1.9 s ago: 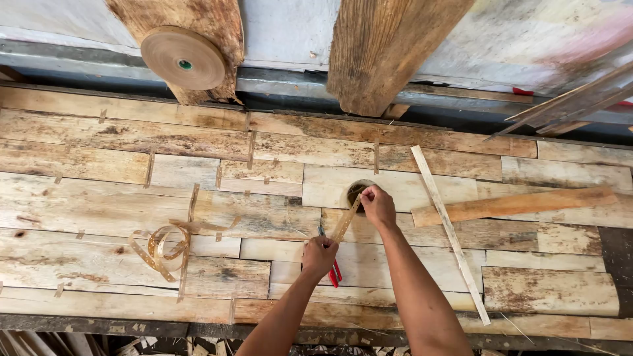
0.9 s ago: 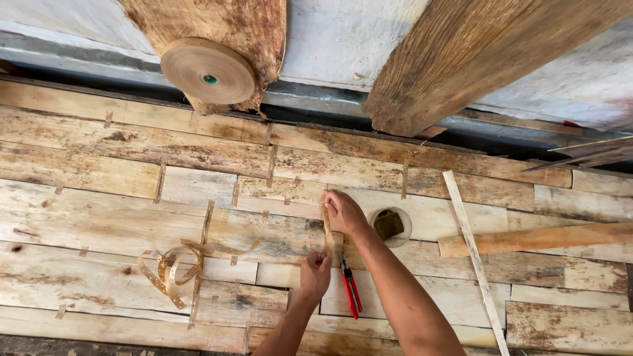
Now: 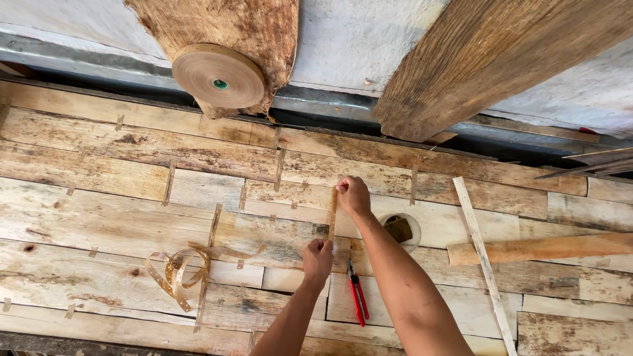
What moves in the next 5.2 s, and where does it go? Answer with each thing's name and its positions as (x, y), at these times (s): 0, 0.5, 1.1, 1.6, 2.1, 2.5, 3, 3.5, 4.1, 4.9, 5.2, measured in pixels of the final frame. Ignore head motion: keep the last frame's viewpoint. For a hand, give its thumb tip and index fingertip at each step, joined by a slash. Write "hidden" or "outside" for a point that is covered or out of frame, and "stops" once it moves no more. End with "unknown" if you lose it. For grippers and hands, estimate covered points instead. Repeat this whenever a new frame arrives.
left hand: (330, 242)/(331, 248) (330, 240)/(331, 245) (330, 240)/(330, 246) (329, 240)/(329, 247) (324, 242)/(322, 250) (322, 232)/(320, 207) (325, 228)/(324, 204) stops
right hand: (338, 186)/(341, 187) (337, 185)/(341, 188) (336, 185)/(343, 185) (335, 184)/(343, 186) (335, 185)/(343, 186) (335, 184)/(344, 185) (334, 184)/(343, 185) (331, 183)/(343, 186) (331, 184)/(344, 186) (341, 197)/(346, 189) (348, 244)/(356, 241)

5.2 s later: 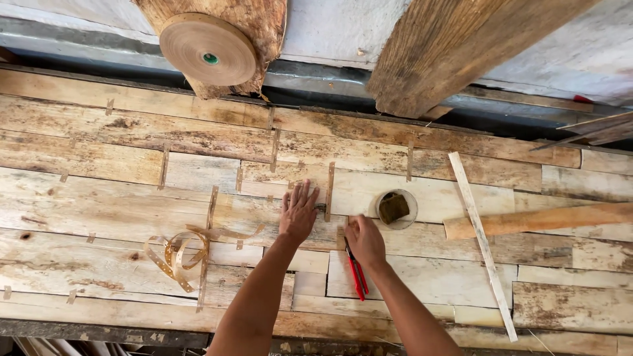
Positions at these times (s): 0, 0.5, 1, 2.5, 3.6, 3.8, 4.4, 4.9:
red utility knife: (356, 271) (361, 265) (352, 245) (351, 229) stops
left hand: (316, 210)/(316, 188) (318, 209)/(312, 187) (314, 212)/(318, 187) (314, 213)/(315, 185) (317, 195)/(315, 171) (315, 189)/(316, 172) stops
right hand: (344, 227)/(352, 224) (349, 257)/(357, 248) (344, 230)/(345, 228) (322, 165)/(337, 169) (340, 157)/(342, 165) (340, 157)/(343, 165) (340, 158)/(343, 164) (324, 184)/(338, 167)

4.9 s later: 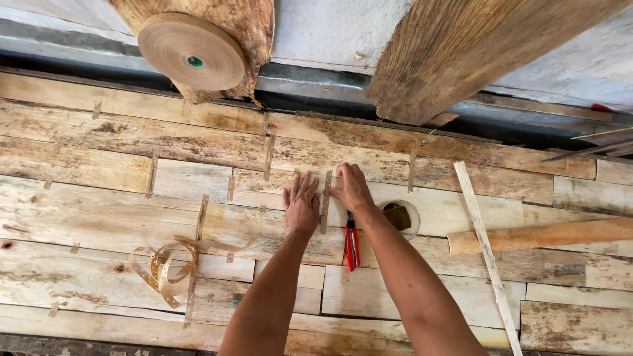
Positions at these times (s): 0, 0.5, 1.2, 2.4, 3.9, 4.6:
left hand: (317, 195)/(317, 179) (312, 198)/(320, 181) (315, 208)/(315, 186) (314, 206)/(314, 183) (325, 210)/(301, 189) (329, 216)/(308, 189)
right hand: (325, 191)/(339, 175) (325, 196)/(337, 174) (322, 198)/(337, 173) (324, 219)/(330, 176) (324, 231)/(330, 170) (324, 199)/(343, 187)

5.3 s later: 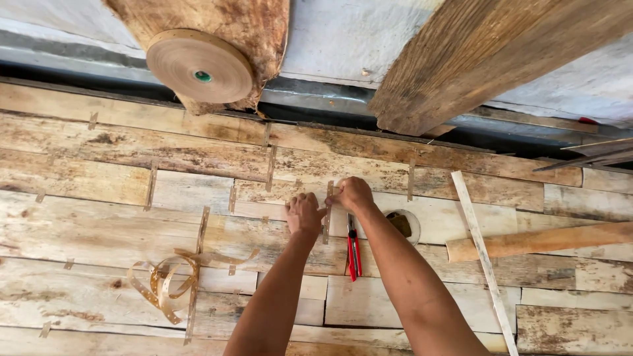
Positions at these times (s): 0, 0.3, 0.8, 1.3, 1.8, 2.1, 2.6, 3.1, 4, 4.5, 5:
left hand: (328, 214)/(312, 204) (329, 207)/(315, 207) (328, 211)/(315, 205) (328, 233)/(314, 200) (323, 246)/(318, 204) (321, 242)/(310, 218) (324, 262)/(316, 235) (329, 269)/(316, 236) (315, 278)/(306, 249) (307, 296)/(307, 288) (231, 268)/(228, 254)
right hand: (326, 202)/(342, 197) (332, 193)/(343, 195) (326, 192)/(339, 192) (328, 195)/(337, 202) (326, 208)/(335, 195) (342, 240)/(343, 230) (347, 276)/(360, 263) (347, 271)/(361, 264) (346, 261)/(360, 252) (351, 260)/(358, 262) (345, 266)/(348, 267)

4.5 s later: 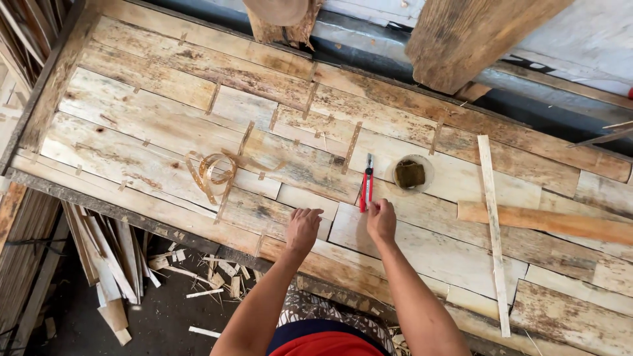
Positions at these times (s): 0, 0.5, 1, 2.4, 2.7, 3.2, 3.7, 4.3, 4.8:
short strip of brown paper tape: hidden hidden hidden hidden hidden (287, 180) (318, 191) (389, 184) (425, 178)
left hand: (320, 218)/(322, 211) (262, 175)/(262, 163) (254, 165)/(257, 163) (269, 175)/(272, 173) (273, 176)/(280, 172) (255, 167)/(264, 137) (310, 204)/(312, 206) (371, 187)/(367, 194) (409, 175)/(399, 174)
right hand: (368, 202)/(375, 206) (359, 196)/(362, 201) (307, 184)/(308, 182) (270, 179)/(274, 173) (277, 175)/(280, 175) (303, 179)/(307, 172) (332, 174)/(332, 174) (388, 183)/(386, 187) (410, 172)/(426, 180)

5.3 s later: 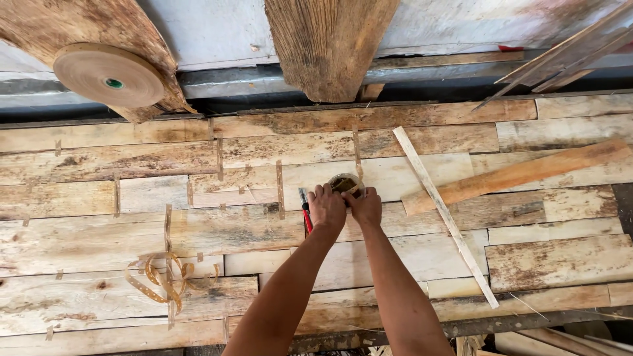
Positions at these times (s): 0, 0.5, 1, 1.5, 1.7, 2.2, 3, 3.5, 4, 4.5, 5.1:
short strip of brown paper tape: (352, 191) (350, 187) (339, 207) (334, 218) (334, 217) (333, 218) (323, 240) (278, 286) (287, 293) stops
left hand: (338, 203)/(334, 200) (342, 204)/(336, 203) (335, 227)/(330, 233) (325, 242)/(321, 250) (323, 244)/(321, 252) (320, 244)/(317, 256) (307, 268)/(307, 274) (271, 319)/(273, 322) (272, 334)/(273, 335) (272, 336)/(277, 338) (254, 309)/(254, 310)
right hand: (342, 193)/(361, 195) (342, 193)/(362, 195) (342, 192)/(360, 194) (345, 191)/(357, 193) (344, 190)/(356, 191) (343, 189)/(364, 180) (340, 208)/(344, 209) (309, 252)/(313, 254) (295, 258)/(301, 257) (295, 257)/(295, 257) (294, 261)/(293, 261)

